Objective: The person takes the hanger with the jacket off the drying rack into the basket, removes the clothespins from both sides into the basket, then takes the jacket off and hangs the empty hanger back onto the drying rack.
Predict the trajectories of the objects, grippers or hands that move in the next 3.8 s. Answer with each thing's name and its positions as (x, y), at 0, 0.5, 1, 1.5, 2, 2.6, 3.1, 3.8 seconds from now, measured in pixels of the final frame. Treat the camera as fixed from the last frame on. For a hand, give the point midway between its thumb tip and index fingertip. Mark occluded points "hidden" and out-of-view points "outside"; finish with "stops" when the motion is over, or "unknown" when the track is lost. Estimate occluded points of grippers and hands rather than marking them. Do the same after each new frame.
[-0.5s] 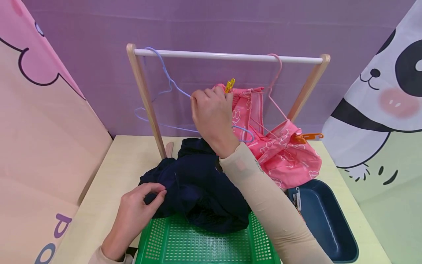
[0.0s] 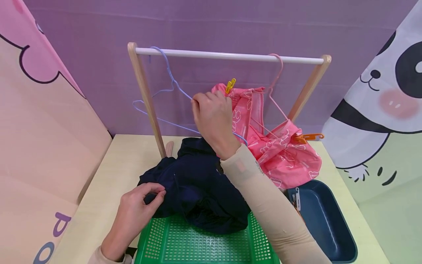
light blue wire hanger: (181, 105) (170, 112) stops
navy blue garment: (198, 187) (200, 187) (198, 190) (198, 191) (195, 191) (195, 192) (195, 193) (199, 207)
left hand: (160, 190) (161, 190) (160, 193) (162, 208) (147, 217) (145, 228) stops
right hand: (188, 101) (203, 116) (226, 167) (225, 177) (209, 167) (207, 171) (207, 187) (224, 219)

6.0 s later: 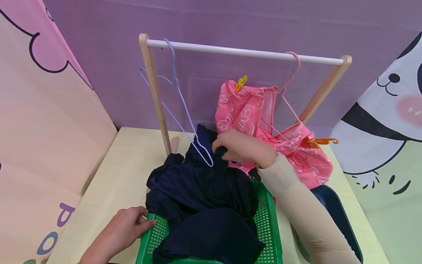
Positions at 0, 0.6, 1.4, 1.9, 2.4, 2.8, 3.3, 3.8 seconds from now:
navy blue garment: (203, 202) (208, 205) (241, 228) (218, 221) (217, 225) (225, 232) (216, 230) (218, 232)
left hand: (149, 218) (152, 221) (157, 239) (159, 242) stops
right hand: (211, 157) (240, 232) (293, 256) (233, 225) (231, 232) (241, 218) (223, 238) (222, 226)

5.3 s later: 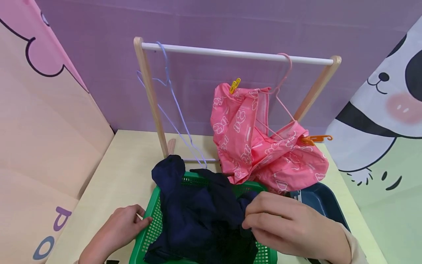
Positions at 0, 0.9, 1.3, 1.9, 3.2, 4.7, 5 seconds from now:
navy blue garment: (201, 216) (197, 220) (197, 219) (206, 226) (208, 229) stops
right hand: (241, 230) (210, 223) (210, 218) (169, 179) (216, 223) (203, 176) (203, 178)

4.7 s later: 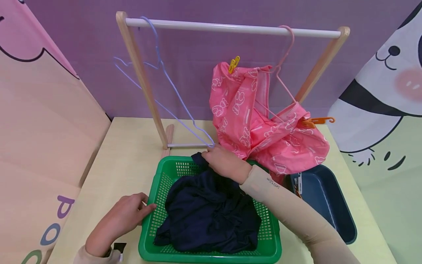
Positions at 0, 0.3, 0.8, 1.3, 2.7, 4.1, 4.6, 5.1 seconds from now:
navy blue garment: (208, 211) (208, 212) (205, 211) (204, 212) (213, 211) (218, 214) stops
left hand: (150, 205) (149, 205) (150, 205) (150, 205) (158, 206) (214, 104) (216, 104) (210, 127)
right hand: (201, 160) (201, 163) (215, 213) (214, 213) (222, 204) (302, 154) (308, 139) (308, 137)

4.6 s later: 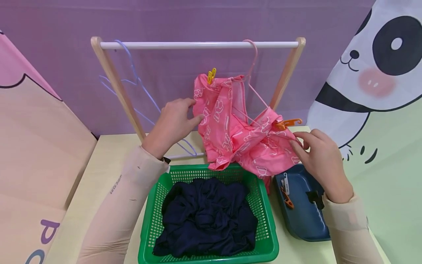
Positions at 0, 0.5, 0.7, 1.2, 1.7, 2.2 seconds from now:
pink patterned jacket: (241, 132) (240, 132) (241, 132) (243, 134) (246, 140) (242, 150)
pink wire hanger: (251, 87) (250, 86) (250, 86) (250, 86) (257, 87) (257, 110)
orange clothespin: (288, 124) (288, 123) (290, 123) (291, 121) (309, 127) (320, 140)
yellow clothespin: (211, 76) (211, 76) (212, 75) (211, 76) (207, 75) (191, 102)
left hand: (195, 113) (188, 134) (181, 147) (170, 169) (167, 160) (172, 127)
right hand: (283, 140) (282, 138) (283, 138) (286, 136) (304, 141) (316, 145)

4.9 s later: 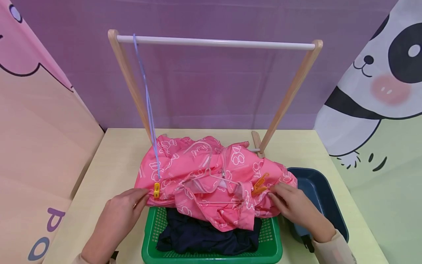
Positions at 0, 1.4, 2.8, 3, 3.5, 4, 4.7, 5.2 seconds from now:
orange clothespin: (260, 186) (262, 186) (281, 178) (296, 173) (313, 183) (309, 190) (301, 203) hidden
right hand: (261, 196) (257, 186) (280, 177) (294, 175) (303, 185) (296, 192) (286, 177) (237, 185)

